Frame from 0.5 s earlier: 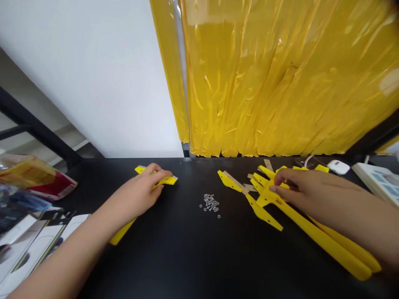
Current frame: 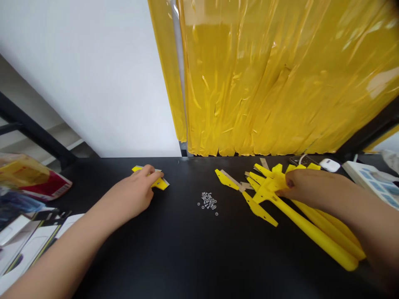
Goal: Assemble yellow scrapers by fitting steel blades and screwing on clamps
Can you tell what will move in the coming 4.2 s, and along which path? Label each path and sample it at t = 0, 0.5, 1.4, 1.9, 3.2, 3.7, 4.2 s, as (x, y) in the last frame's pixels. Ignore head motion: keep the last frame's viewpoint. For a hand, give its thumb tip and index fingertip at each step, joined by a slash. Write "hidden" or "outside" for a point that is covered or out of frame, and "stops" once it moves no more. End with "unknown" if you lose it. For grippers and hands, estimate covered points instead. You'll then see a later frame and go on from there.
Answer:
yellow scraper handle: (299, 219) (268, 221) (184, 224) (169, 235) (184, 221) stops

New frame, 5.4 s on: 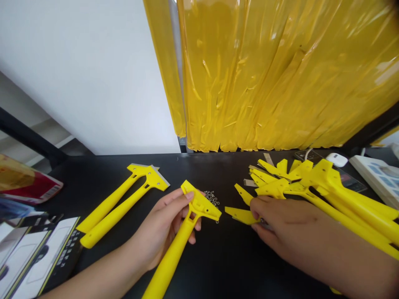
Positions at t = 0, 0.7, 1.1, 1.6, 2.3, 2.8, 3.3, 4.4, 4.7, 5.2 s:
yellow scraper handle: (178, 243) (177, 245) (178, 246) (179, 243) (179, 248) (198, 273) (199, 278) (184, 267) (187, 269) (190, 273)
steel blade: (245, 208) (245, 208) (245, 208) (238, 220) (238, 224) (230, 246) (230, 247) (212, 226) (213, 228) (216, 232)
yellow clamp plate: (242, 216) (242, 213) (237, 238) (253, 262) stops
left hand: (197, 193)/(204, 197) (198, 195)/(206, 199) (197, 194)/(207, 198) (197, 196)/(208, 199) (200, 197)/(208, 207) (225, 235)/(229, 244) (227, 242)/(228, 246) (213, 222)/(207, 230) (213, 226)/(207, 235) (218, 228)/(217, 236)
right hand: (260, 223)/(253, 212) (253, 216)/(251, 217) (256, 245)/(255, 252) (258, 228)/(250, 230) (256, 228)/(252, 235) (224, 229)/(236, 240) (223, 231)/(236, 242) (230, 240)/(242, 258) (230, 240)/(243, 260) (226, 242)/(244, 262)

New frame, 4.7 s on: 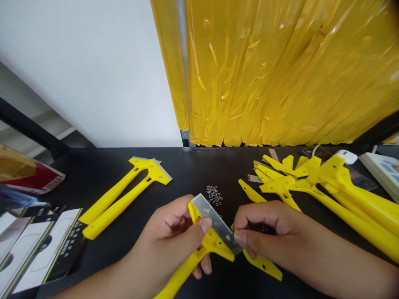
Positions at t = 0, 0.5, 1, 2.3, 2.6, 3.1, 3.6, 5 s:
yellow scraper handle: (190, 262) (193, 266) (195, 262) (196, 242) (197, 242) (196, 242) (202, 252) (212, 261)
steel blade: (218, 223) (222, 227) (218, 218) (207, 200) (207, 199) (207, 199) (211, 208) hidden
yellow clamp plate: (262, 265) (262, 265) (262, 265) (242, 235) (241, 228) (246, 223) (219, 208) (220, 219)
left hand: (218, 220)/(211, 229) (222, 222)/(221, 230) (223, 220)/(222, 228) (204, 193)/(208, 204) (203, 192)/(209, 203) (204, 193)/(208, 203) (211, 200)/(218, 212) (223, 217)/(228, 226)
right hand: (235, 235)/(248, 255) (230, 236)/(248, 256) (226, 243)/(233, 262) (261, 243)/(251, 236) (261, 236)/(250, 232) (262, 229)/(262, 237) (238, 215)/(237, 219) (226, 237)/(208, 204)

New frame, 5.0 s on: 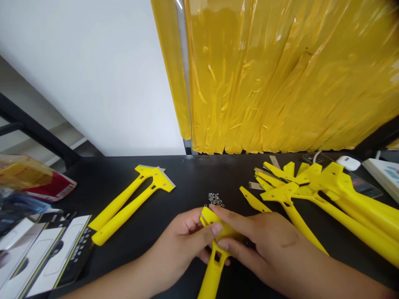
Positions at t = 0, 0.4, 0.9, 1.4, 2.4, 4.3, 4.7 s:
yellow scraper handle: (214, 267) (207, 265) (211, 254) (208, 250) stops
steel blade: hidden (210, 211) (220, 201) (206, 194) (206, 194) (220, 209) (220, 206)
yellow clamp plate: (221, 226) (220, 229) (223, 214) (220, 211) (219, 212) (217, 219) (217, 216)
yellow scraper handle: (294, 214) (294, 214) (294, 214) (294, 214) (294, 214) (282, 198) (289, 203)
left hand: (224, 223)/(229, 233) (220, 217)/(224, 230) (224, 230)/(233, 223) (220, 223)/(229, 219) (218, 217)/(225, 218) (213, 214)/(220, 221) (213, 213)/(222, 220)
right hand: (228, 244)/(210, 210) (231, 235)/(222, 233) (231, 220)/(232, 226) (232, 221)/(215, 206) (236, 222)/(214, 198) (266, 223)/(272, 226) (265, 202)/(267, 203)

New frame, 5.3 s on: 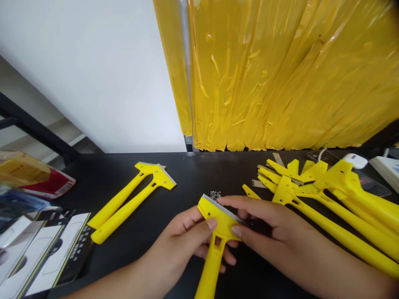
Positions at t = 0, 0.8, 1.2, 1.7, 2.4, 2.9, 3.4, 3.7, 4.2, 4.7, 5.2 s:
yellow scraper handle: (214, 257) (215, 256) (211, 253) (213, 255) (216, 256) (239, 254) (240, 259) (241, 258) (242, 260) (233, 253) (229, 264)
steel blade: (221, 208) (214, 204) (221, 206) (222, 208) (223, 209) (238, 207) (237, 211) (238, 210) (235, 211) (231, 204) (215, 208)
yellow clamp plate: (220, 220) (220, 221) (219, 217) (221, 221) (222, 220) (234, 219) (235, 223) (235, 222) (236, 223) (230, 216) (229, 225)
left hand: (221, 219)/(235, 223) (223, 219)/(232, 225) (214, 214)/(227, 223) (218, 218)/(230, 227) (223, 222)/(233, 229) (216, 227)/(222, 208) (218, 231)/(222, 212) (218, 231)/(222, 212) (220, 234)/(222, 219) (220, 218)/(220, 193) (222, 219)/(230, 227)
right hand: (235, 227)/(219, 204) (237, 228)/(213, 213) (237, 211)/(241, 225) (239, 217)/(235, 228) (231, 225)/(238, 239) (247, 217)/(249, 225) (246, 220)/(250, 227) (245, 224)/(251, 229) (247, 225)/(252, 230) (243, 219)/(249, 226) (238, 224)/(246, 235)

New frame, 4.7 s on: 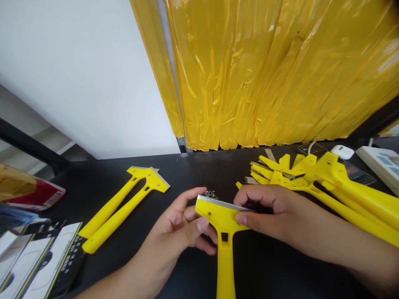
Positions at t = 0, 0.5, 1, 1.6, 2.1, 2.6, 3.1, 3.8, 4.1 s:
yellow scraper handle: (225, 252) (222, 264) (211, 243) (209, 242) (209, 243) (209, 249) (209, 251) (215, 274) (218, 279)
steel blade: (223, 203) (207, 209) (198, 204) (196, 197) (203, 193) (198, 200) (207, 207) (229, 237) (233, 253)
yellow clamp plate: (222, 215) (221, 224) (217, 208) (214, 206) (213, 208) (212, 217) (212, 219) (229, 253) (228, 264)
left hand: (211, 219)/(211, 193) (213, 219)/(222, 226) (211, 211)/(224, 216) (210, 210)/(224, 211) (210, 210)/(222, 213) (210, 211)/(221, 218) (213, 216)/(225, 220) (223, 238)/(233, 254) (231, 258)/(230, 275)
right hand: (235, 217)/(241, 223) (230, 223)/(238, 233) (227, 209)/(230, 225) (227, 215)/(211, 204) (232, 217)/(211, 197) (231, 224)/(207, 205) (222, 222)/(208, 206) (228, 215)/(213, 203) (222, 235)/(211, 230)

